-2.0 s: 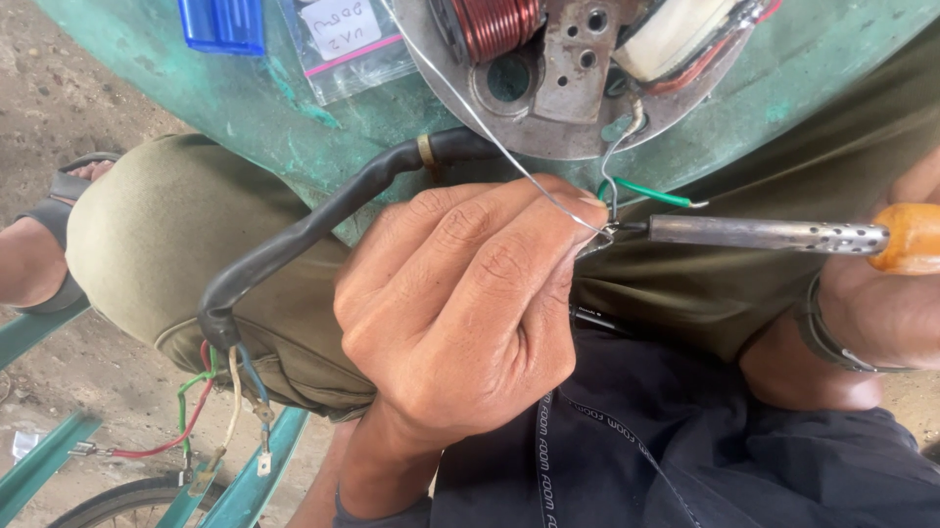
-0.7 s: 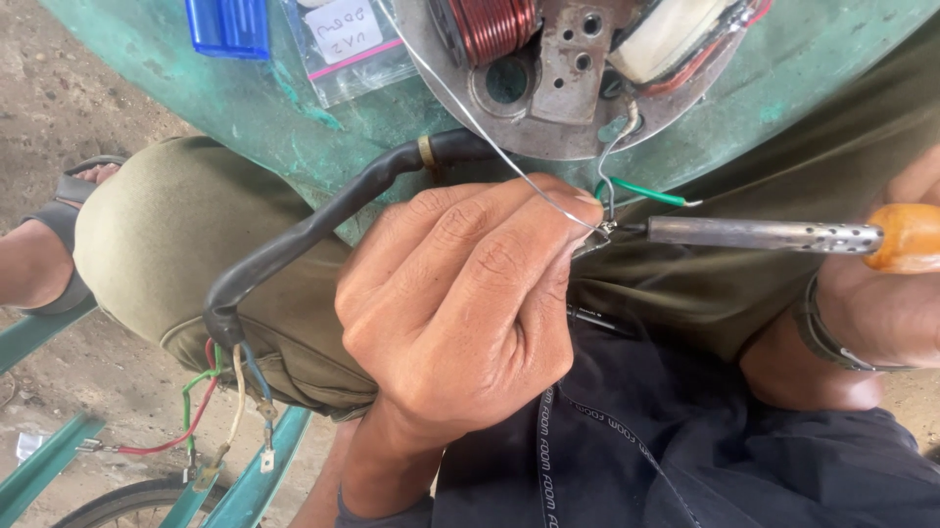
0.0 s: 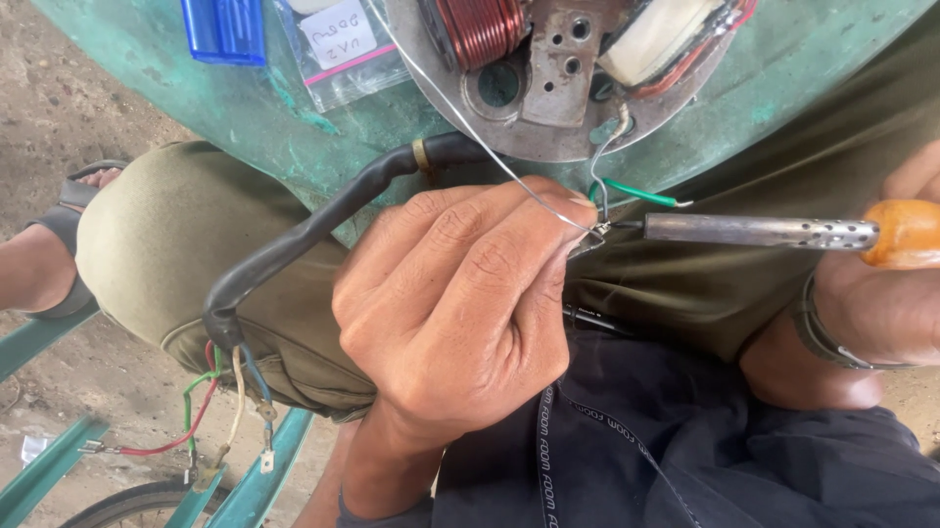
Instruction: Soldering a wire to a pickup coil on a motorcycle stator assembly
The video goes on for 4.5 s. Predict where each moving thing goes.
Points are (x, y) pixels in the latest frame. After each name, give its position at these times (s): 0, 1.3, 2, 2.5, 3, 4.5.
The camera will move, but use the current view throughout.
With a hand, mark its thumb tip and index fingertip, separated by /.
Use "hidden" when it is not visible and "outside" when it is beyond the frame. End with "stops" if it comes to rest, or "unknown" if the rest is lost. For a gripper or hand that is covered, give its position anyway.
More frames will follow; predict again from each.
right hand: outside/(885, 239) outside/(907, 257) outside/(882, 231) outside/(932, 254) outside/(911, 241) outside/(899, 219)

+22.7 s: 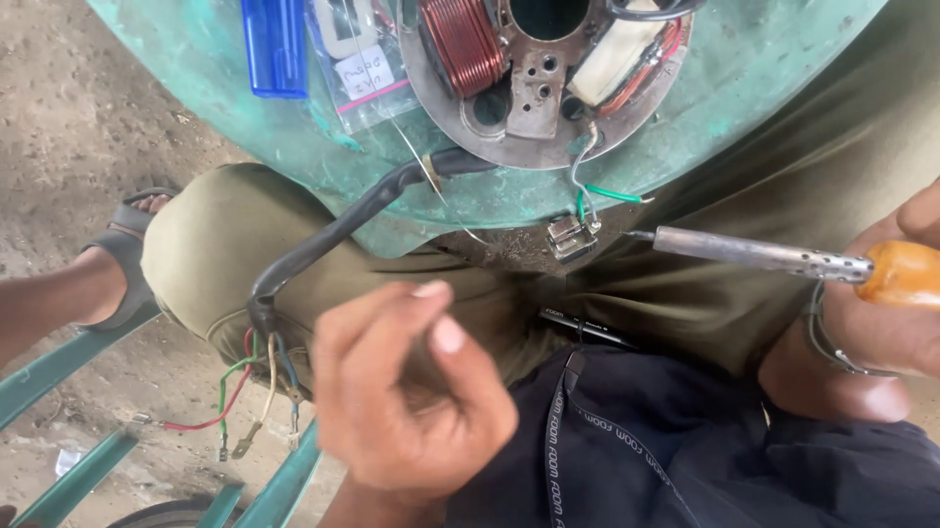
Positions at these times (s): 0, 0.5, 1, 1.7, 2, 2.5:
small metal pickup coil: (570, 238) (565, 237) (578, 234) (578, 220) stops
left hand: (454, 311)/(446, 286) (577, 248)/(551, 218) (581, 241)/(561, 224) (571, 225)/(566, 221) (579, 222)/(562, 220) (578, 224)/(559, 214)

